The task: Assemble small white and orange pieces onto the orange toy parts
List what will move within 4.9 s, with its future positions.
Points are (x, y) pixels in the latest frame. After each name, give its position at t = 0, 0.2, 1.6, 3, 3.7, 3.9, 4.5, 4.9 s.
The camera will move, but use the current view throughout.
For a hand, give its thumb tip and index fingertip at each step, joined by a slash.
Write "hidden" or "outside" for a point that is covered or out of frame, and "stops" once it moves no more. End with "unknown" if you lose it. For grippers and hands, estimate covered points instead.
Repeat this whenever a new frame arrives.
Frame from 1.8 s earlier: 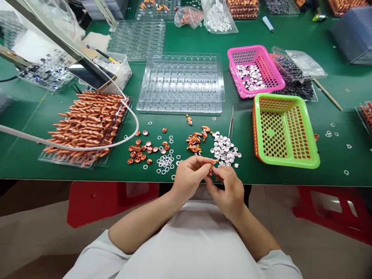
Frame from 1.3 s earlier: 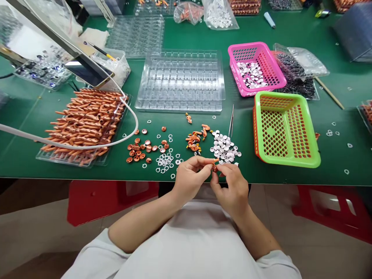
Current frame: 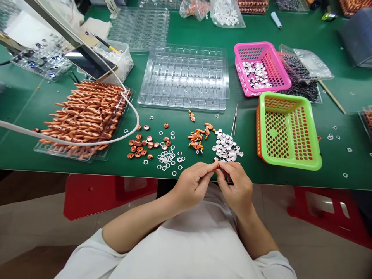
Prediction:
small orange toy part: (217, 165) (217, 165) (218, 181) (214, 182) (214, 178) (213, 177) (215, 172) (213, 168)
left hand: (213, 173)/(223, 162) (212, 173)/(223, 164) (215, 184)/(220, 182) (209, 183)/(216, 183) (208, 178)/(215, 179) (208, 177)/(214, 180) (213, 174)/(217, 169) (216, 172)/(213, 168)
right hand: (220, 172)/(217, 165) (220, 172)/(217, 166) (220, 184)/(219, 177) (216, 185)/(213, 181) (216, 181)/(213, 176) (216, 181)/(211, 177) (219, 177)/(214, 168) (219, 177)/(213, 166)

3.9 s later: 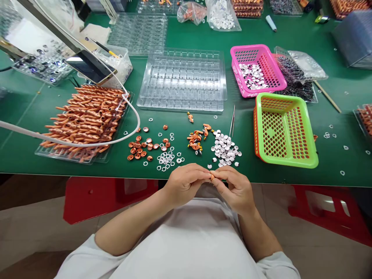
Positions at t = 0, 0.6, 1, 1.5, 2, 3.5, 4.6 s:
small orange toy part: (212, 177) (213, 172) (211, 168) (214, 171) (213, 176) (215, 171) (212, 166)
left hand: (207, 177)/(213, 179) (212, 174)/(215, 169) (214, 172)/(212, 168) (215, 179)/(211, 174) (212, 181)/(211, 175) (213, 174)/(216, 173) (214, 172)/(212, 168)
right hand: (215, 180)/(210, 177) (218, 177)/(212, 168) (217, 177)/(211, 165) (218, 177)/(216, 171) (217, 181)/(217, 176) (219, 176)/(217, 173) (219, 177)/(215, 170)

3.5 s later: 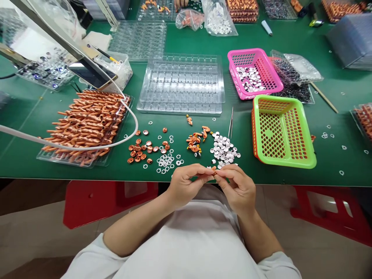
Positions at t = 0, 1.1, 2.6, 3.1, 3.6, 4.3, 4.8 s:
small orange toy part: (214, 172) (210, 168) hidden hidden (216, 173) (213, 164) (213, 165)

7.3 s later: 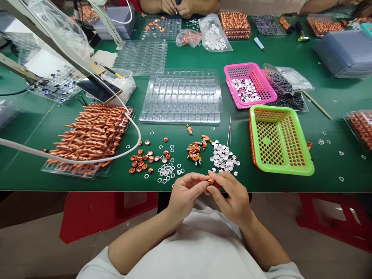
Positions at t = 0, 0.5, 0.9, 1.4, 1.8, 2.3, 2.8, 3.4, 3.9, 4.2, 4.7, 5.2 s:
small orange toy part: (210, 181) (211, 181) (211, 183) (211, 183) (212, 185) (211, 186) (211, 188) (212, 184) (211, 185) (213, 183) (215, 184) (212, 189)
left hand: (208, 182)/(208, 180) (208, 183)/(209, 181) (208, 187)/(209, 183) (211, 189)/(207, 180) (213, 191)/(210, 178) (213, 191)/(211, 178) (214, 193)/(212, 180) (213, 186)/(211, 183) (212, 182)/(210, 184) (212, 181)/(209, 185) (213, 184)/(210, 184) (219, 196)/(213, 182)
right hand: (213, 187)/(209, 173) (215, 186)/(209, 175) (213, 188)/(208, 177) (215, 187)/(209, 177) (216, 191)/(210, 181) (216, 193)/(210, 182) (217, 194)/(211, 184) (216, 190)/(211, 180) (216, 189)/(208, 180) (214, 187)/(210, 177) (216, 190)/(211, 183) (216, 195)/(210, 184)

